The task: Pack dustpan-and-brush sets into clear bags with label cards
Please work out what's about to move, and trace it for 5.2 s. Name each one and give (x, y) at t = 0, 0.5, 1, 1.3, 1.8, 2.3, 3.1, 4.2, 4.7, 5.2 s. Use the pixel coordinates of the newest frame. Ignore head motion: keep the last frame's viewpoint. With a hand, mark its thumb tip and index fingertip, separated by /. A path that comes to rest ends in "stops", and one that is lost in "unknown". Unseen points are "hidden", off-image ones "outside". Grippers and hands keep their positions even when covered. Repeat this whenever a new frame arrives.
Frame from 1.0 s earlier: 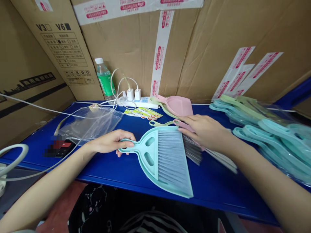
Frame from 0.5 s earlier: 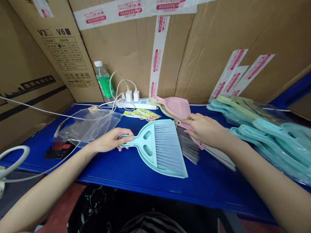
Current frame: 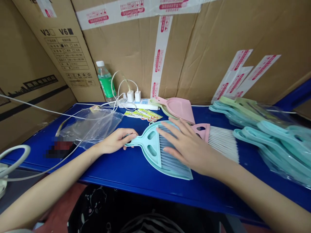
light blue dustpan and brush set: (161, 148) (161, 148) (160, 148) (160, 146) (159, 145) (157, 146) (155, 144) (160, 134) (155, 139) (150, 141)
clear plastic bag: (91, 126) (91, 126) (91, 126) (85, 126) (87, 125) (89, 127) (101, 131) (105, 133) (104, 133) (110, 137)
stack of clear plastic bags: (88, 127) (88, 127) (88, 127) (88, 127) (84, 127) (85, 129) (91, 132) (93, 133) (92, 133) (95, 135)
left hand: (140, 137)/(137, 143) (137, 136)/(137, 143) (130, 128)/(129, 134) (113, 122)/(113, 121) (106, 127)/(107, 125) (107, 128)/(114, 124) (129, 143)/(128, 148) (122, 133)/(121, 133) (120, 128)/(119, 132) (121, 126)/(122, 124)
right hand: (162, 147)/(155, 130) (157, 158)/(150, 133) (158, 157)/(154, 132) (159, 155)/(156, 131) (163, 141)/(161, 127) (167, 133)/(162, 124) (167, 132)/(163, 123) (173, 126)/(169, 111) (168, 130)/(164, 120) (164, 132)/(160, 119)

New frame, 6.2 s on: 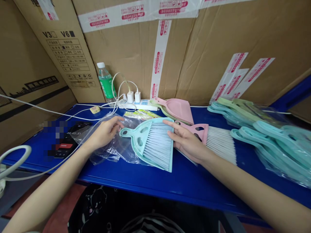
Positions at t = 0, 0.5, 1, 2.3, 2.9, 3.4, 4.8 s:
light blue dustpan and brush set: (150, 140) (146, 143) (151, 142) (130, 138) (129, 137) (130, 138) (151, 145)
clear plastic bag: (119, 141) (120, 142) (125, 142) (131, 144) (131, 142) (131, 143) (153, 152)
left hand: (118, 126)/(124, 122) (118, 131)/(122, 124) (120, 130)/(121, 125) (103, 123)/(109, 124) (101, 126)/(110, 127) (100, 126)/(110, 126) (121, 129)/(125, 134)
right hand: (164, 131)/(159, 120) (161, 135)/(155, 124) (166, 127)/(157, 120) (164, 149)/(149, 139) (157, 148)/(153, 149) (158, 153)/(152, 151) (173, 151)/(180, 161)

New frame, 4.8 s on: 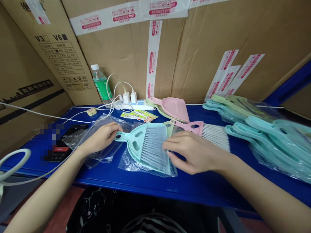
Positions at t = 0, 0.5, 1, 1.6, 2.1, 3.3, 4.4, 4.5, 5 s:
light blue dustpan and brush set: (146, 145) (143, 147) (138, 148) (134, 148) (134, 147) (134, 143) stops
clear plastic bag: (148, 152) (150, 158) (144, 157) (139, 156) (139, 155) (140, 152) stops
yellow-green label card: (144, 116) (144, 116) (144, 116) (144, 116) (144, 116) (176, 137) (167, 132) (168, 140) (165, 142)
left hand: (116, 130)/(121, 135) (116, 129)/(121, 133) (112, 129)/(118, 133) (105, 130)/(113, 132) (105, 130)/(112, 132) (138, 155)/(150, 159) (141, 156)/(149, 162) (141, 158)/(152, 165) (144, 160)/(149, 165)
right hand: (167, 150)/(174, 160) (173, 134)/(169, 134) (175, 129)/(170, 129) (154, 120)/(152, 123) (158, 116)/(154, 121) (173, 127)/(160, 125) (180, 126)/(164, 128) (178, 130)/(162, 133) (171, 144)/(158, 146)

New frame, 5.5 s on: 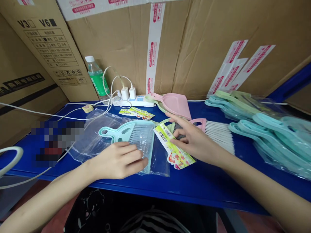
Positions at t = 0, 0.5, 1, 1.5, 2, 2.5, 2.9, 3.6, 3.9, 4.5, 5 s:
yellow-green label card: (174, 147) (173, 147) (174, 143) (158, 144) (153, 148) (153, 137) (149, 142) (149, 143) (156, 142) (150, 142) (147, 143)
right hand: (171, 139)/(161, 117) (168, 140)/(157, 132) (172, 142)/(159, 131) (164, 147)/(149, 130) (162, 148)/(152, 149) (165, 142)/(155, 148) (160, 150)/(152, 153) (159, 151)/(156, 155) (171, 144)/(163, 151) (164, 147)/(158, 152) (152, 163)/(144, 158)

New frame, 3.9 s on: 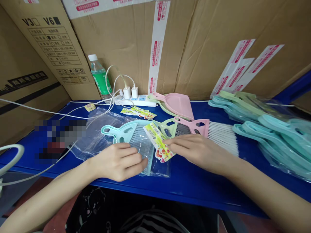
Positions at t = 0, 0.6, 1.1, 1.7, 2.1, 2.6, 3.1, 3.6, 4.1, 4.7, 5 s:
clear plastic bag: (141, 149) (141, 149) (141, 149) (141, 151) (140, 153) (140, 155) (140, 154) (140, 155) (139, 154) (139, 154) (138, 159)
yellow-green label card: (159, 142) (152, 141) (150, 142) (149, 142) (145, 146) (144, 146) (144, 146) (143, 146) (144, 144) (144, 144) (143, 149)
left hand: (143, 161)/(144, 162) (143, 161)/(143, 162) (143, 161)/(144, 162) (144, 162)/(146, 161) (137, 149)/(139, 148) (127, 145)/(138, 139) (128, 144)/(138, 137) (123, 138)/(130, 133) (113, 127)/(115, 127) (111, 131)/(116, 132) (114, 131)/(119, 131)
right hand: (174, 144)/(165, 151) (167, 147)/(160, 152) (154, 163)/(146, 158) (153, 168)/(145, 154) (157, 166)/(146, 152) (157, 163)/(148, 145) (157, 163)/(148, 145) (157, 161)/(148, 142) (166, 145)/(156, 142) (168, 145)/(160, 149) (166, 144)/(157, 138)

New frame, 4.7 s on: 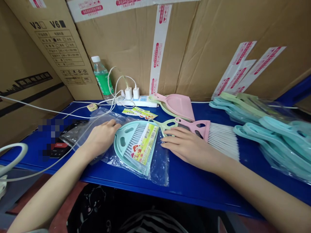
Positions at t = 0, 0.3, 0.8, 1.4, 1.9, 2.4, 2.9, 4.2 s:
light blue dustpan and brush set: (134, 144) (133, 146) (136, 144) (141, 145) (146, 143) (147, 142) (145, 137) (145, 137)
clear plastic bag: (139, 154) (138, 158) (140, 162) (145, 164) (151, 164) (152, 160) (146, 155) (144, 152)
yellow-green label card: (144, 144) (143, 149) (143, 154) (145, 157) (151, 157) (151, 156) (147, 152) (144, 150)
pink brush with white bristles: (209, 134) (209, 134) (209, 134) (209, 134) (209, 134) (209, 134) (209, 134) (230, 140)
green brush with grey bristles: (176, 129) (176, 129) (176, 129) (176, 129) (176, 129) (176, 129) (176, 129) (193, 132)
left hand: (113, 131)/(117, 131) (115, 131)/(120, 131) (125, 131)/(132, 128) (134, 144)/(139, 135) (140, 183)/(149, 155) (138, 171)/(151, 159) (137, 159)/(145, 154) (138, 158)/(147, 158)
right hand: (168, 145)/(161, 149) (166, 144)/(157, 138) (165, 144)/(155, 140) (173, 151)/(157, 144) (180, 149)/(165, 140) (179, 151)/(166, 141) (170, 144)/(160, 140) (181, 136)/(175, 138)

